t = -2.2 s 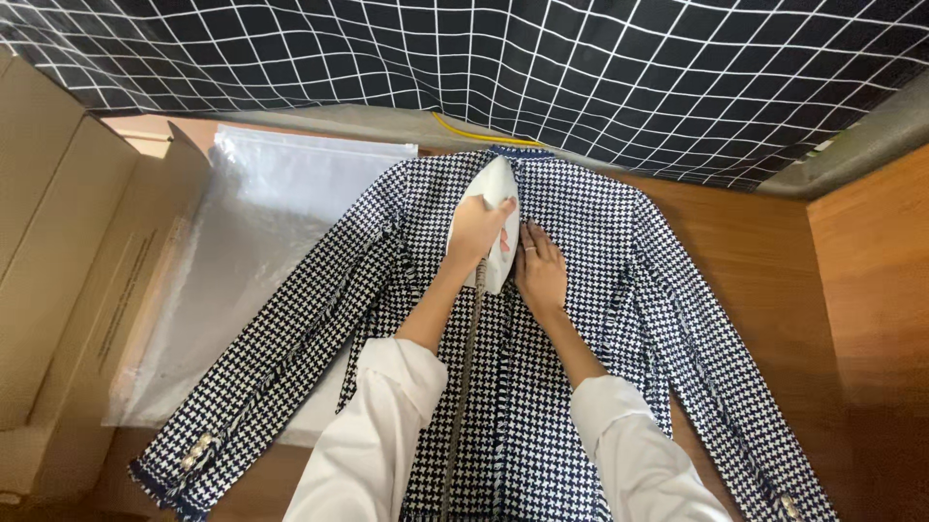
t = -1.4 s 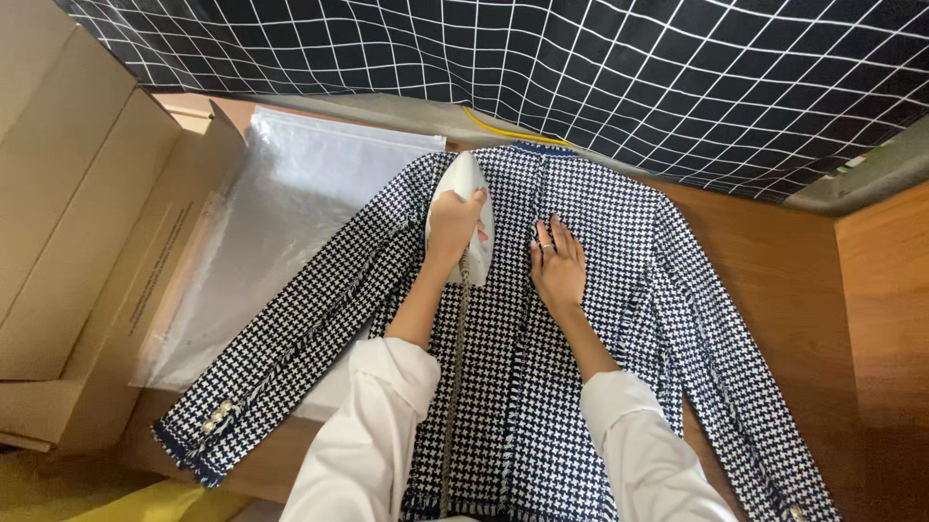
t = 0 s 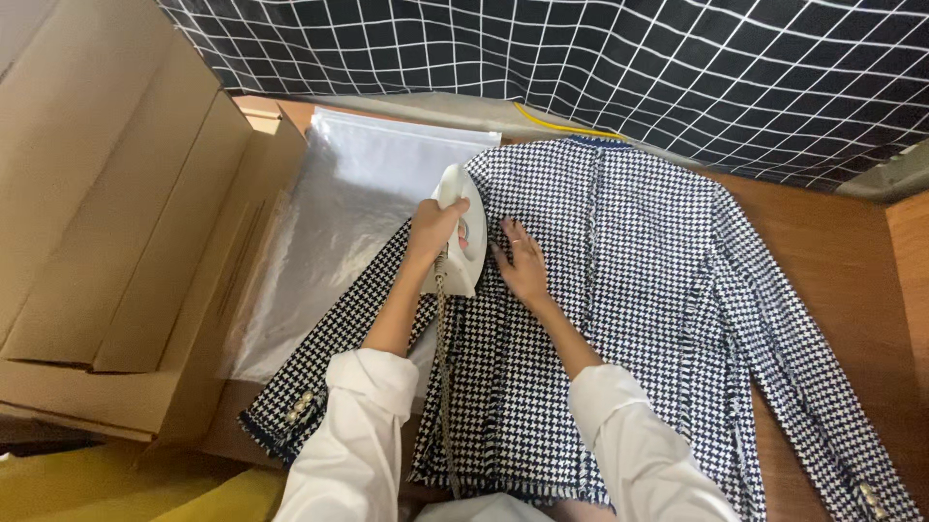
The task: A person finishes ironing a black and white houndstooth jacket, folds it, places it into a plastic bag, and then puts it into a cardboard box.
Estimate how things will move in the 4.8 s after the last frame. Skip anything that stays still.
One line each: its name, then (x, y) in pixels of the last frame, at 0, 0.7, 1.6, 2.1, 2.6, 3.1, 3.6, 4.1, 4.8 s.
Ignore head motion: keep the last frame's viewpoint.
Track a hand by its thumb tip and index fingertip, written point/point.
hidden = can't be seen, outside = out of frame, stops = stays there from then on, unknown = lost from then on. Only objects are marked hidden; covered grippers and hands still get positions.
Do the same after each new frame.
white clothes iron: (457, 232) (392, 273) (396, 307) (348, 350) (358, 358) (362, 360) (331, 387) (290, 429) (229, 476)
left hand: (470, 204)/(462, 225) (407, 247)/(408, 266) (402, 285)/(406, 297) (354, 322)/(361, 350) (368, 332)/(371, 340) (365, 335)/(372, 347) (336, 355)/(348, 376) (295, 432)/(296, 426) (224, 463)/(219, 470)
right hand: (494, 245)/(501, 222) (489, 255)/(496, 225) (442, 276)/(446, 247) (438, 277)/(445, 248) (420, 288)/(410, 267) (420, 300)/(411, 277) stops

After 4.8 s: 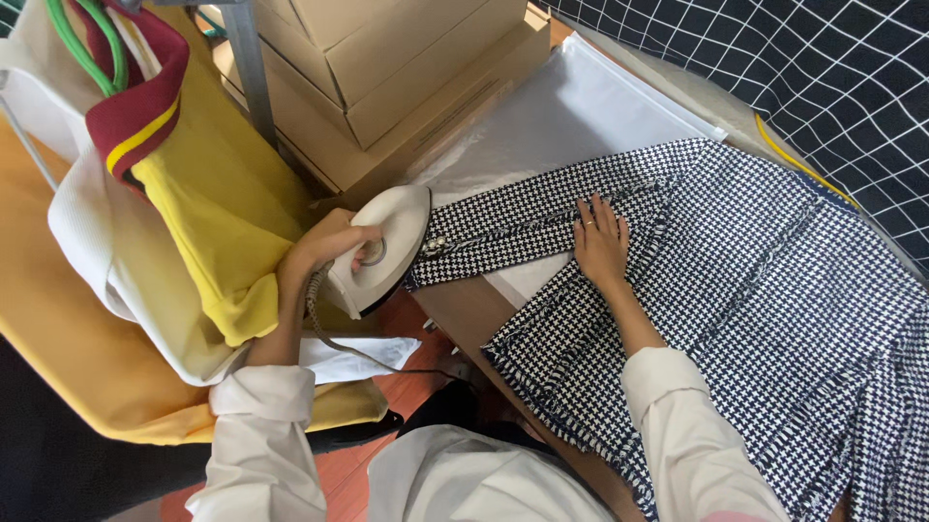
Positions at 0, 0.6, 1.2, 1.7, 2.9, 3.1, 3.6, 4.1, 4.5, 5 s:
white clothes iron: (377, 249) (486, 251) (471, 264) (491, 244) outside outside outside outside outside outside
black and white houndstooth jacket: (733, 322) (733, 322) (733, 322) (733, 322) (733, 322) (733, 322) (733, 322) (717, 348) (703, 340) (705, 340)
left hand: (383, 237)/(372, 242) (502, 254)/(491, 254) (481, 266)/(470, 266) (505, 243)/(491, 246) (730, 347)/(722, 348) (791, 406)/(785, 408) (895, 506)/(884, 495) outside/(885, 501) outside/(875, 487) outside/(872, 490)
right hand: (577, 221)/(579, 201) (580, 221)/(582, 201) (579, 223)/(583, 203) (587, 206)/(574, 227) outside outside outside outside outside outside

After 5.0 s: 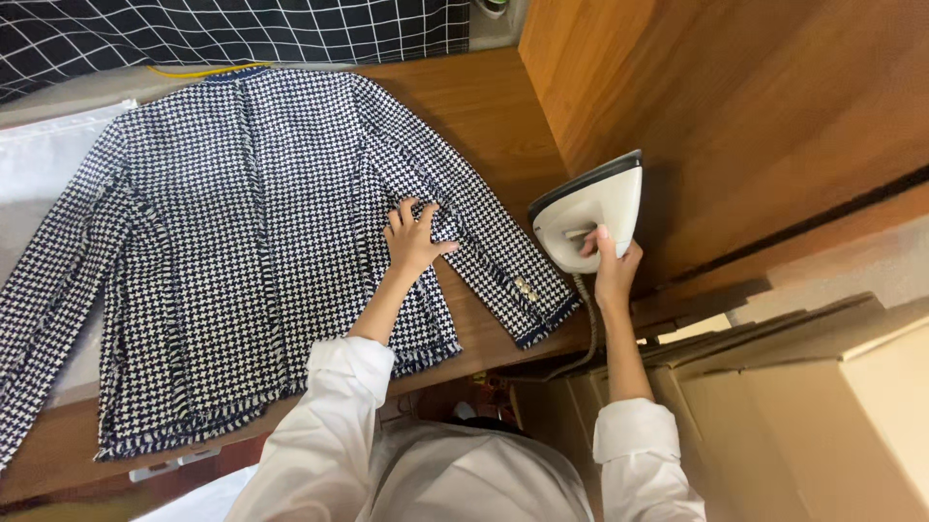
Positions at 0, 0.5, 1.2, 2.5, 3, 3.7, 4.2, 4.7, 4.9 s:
black and white houndstooth jacket: (264, 244) (259, 246) (223, 269) (255, 254) (261, 244) (274, 244) (258, 235) (267, 223) (270, 225)
left hand: (457, 248)/(435, 211) (439, 248)/(432, 224) (427, 280)/(428, 260) (194, 119)/(195, 119) (74, 127)/(63, 141) (158, 178)/(148, 180) (153, 164)/(145, 174) (167, 170)/(154, 180) (161, 175)/(152, 181)
right hand: (597, 225)/(585, 242) (559, 306)/(591, 300) (511, 307)/(538, 303) (399, 153)/(381, 177) (357, 138)/(371, 165) (366, 176)/(370, 184) (343, 152)/(386, 165) (332, 135)/(337, 119) (333, 142)/(348, 118)

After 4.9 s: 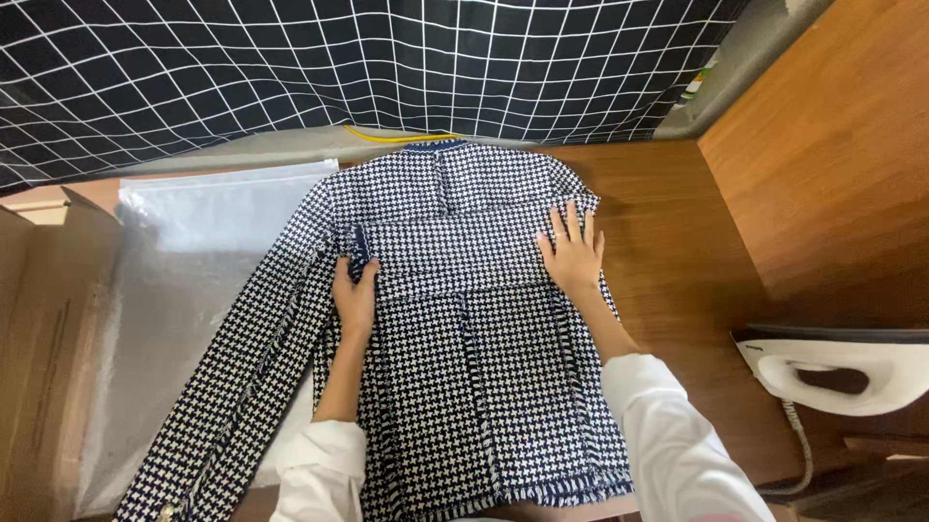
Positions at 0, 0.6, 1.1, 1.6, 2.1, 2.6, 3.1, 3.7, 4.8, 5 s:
black and white houndstooth jacket: (464, 312) (467, 316) (465, 320) (471, 324) (466, 340) (455, 343) (460, 337) (468, 328) (467, 327) (466, 320)
left hand: (378, 256)/(355, 255) (380, 265)/(350, 259) (375, 269)/(357, 258) (261, 310)/(239, 300) (251, 335)/(228, 335) (318, 224)/(352, 229) (360, 255)/(375, 249) (371, 289)/(351, 269) (430, 249)/(413, 223) (451, 265)/(438, 241)
right hand: (539, 235)/(553, 211) (571, 227)/(592, 208) (544, 235)/(551, 212) (450, 283)/(447, 262) (439, 296)/(438, 269) (407, 273)/(383, 281) (528, 253)/(480, 244) (507, 237)/(542, 226) (480, 248)/(483, 223) (456, 270)/(458, 239)

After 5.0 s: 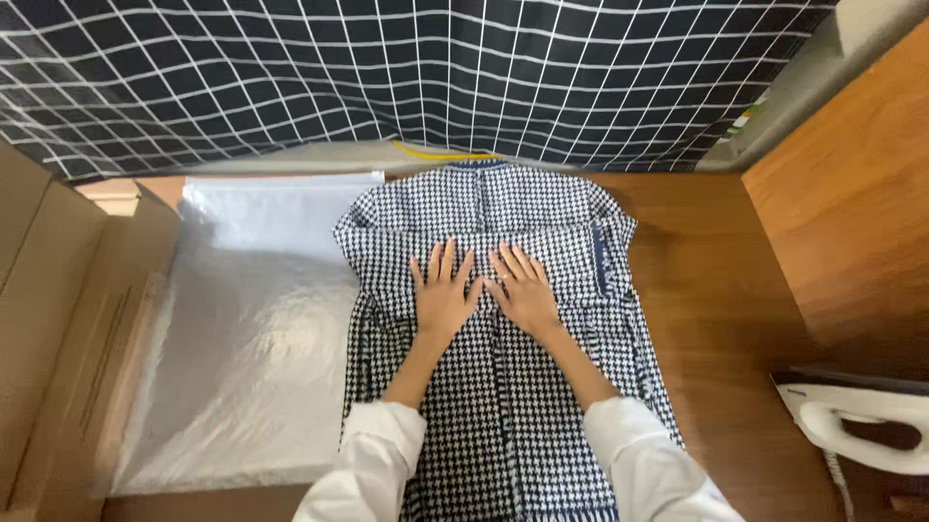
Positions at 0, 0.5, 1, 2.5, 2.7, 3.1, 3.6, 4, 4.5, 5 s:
black and white houndstooth jacket: (493, 334) (494, 337) (497, 356) (510, 398) (514, 416) (526, 366) (502, 267) (492, 243) stops
left hand: (482, 277)/(472, 252) (464, 281)/(454, 262) (368, 341)/(342, 317) (402, 508)/(379, 489) (390, 512)/(384, 485) (386, 394)/(385, 374) (388, 215)/(381, 218) (395, 183)/(389, 179) (359, 231)/(336, 231) (351, 231)/(342, 235)
right hand: (487, 283)/(491, 253) (593, 280)/(601, 250) (626, 358)/(646, 334) outside/(634, 501) (657, 512)/(649, 502) (673, 375)/(648, 370) (613, 209)/(592, 216) (576, 184)/(570, 174) (596, 232)/(624, 222) (617, 221)/(630, 227)

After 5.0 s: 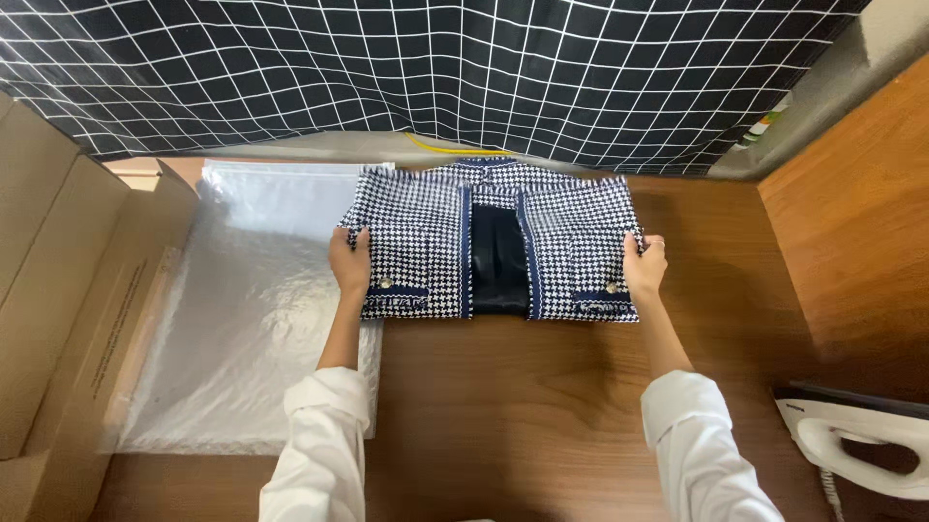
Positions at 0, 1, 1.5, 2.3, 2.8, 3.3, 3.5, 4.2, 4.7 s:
black and white houndstooth jacket: (495, 244) (495, 244) (495, 245) (497, 253) (530, 273) (526, 275) (530, 274) (542, 290) (552, 271)
left hand: (361, 230)/(352, 233) (356, 227)/(349, 234) (392, 240)/(365, 242) (436, 249)/(391, 250) (563, 271)/(532, 252) (606, 319)/(569, 285) (524, 271)/(513, 258) (513, 331)/(497, 309) (398, 272)/(379, 258)
right hand: (629, 234)/(642, 241) (551, 238)/(568, 221) (512, 269)/(511, 241) (586, 268)/(595, 245) (561, 290)/(583, 294) (591, 272)/(573, 286) (576, 288)/(583, 294) (576, 335)/(597, 310) (581, 309)/(602, 300)

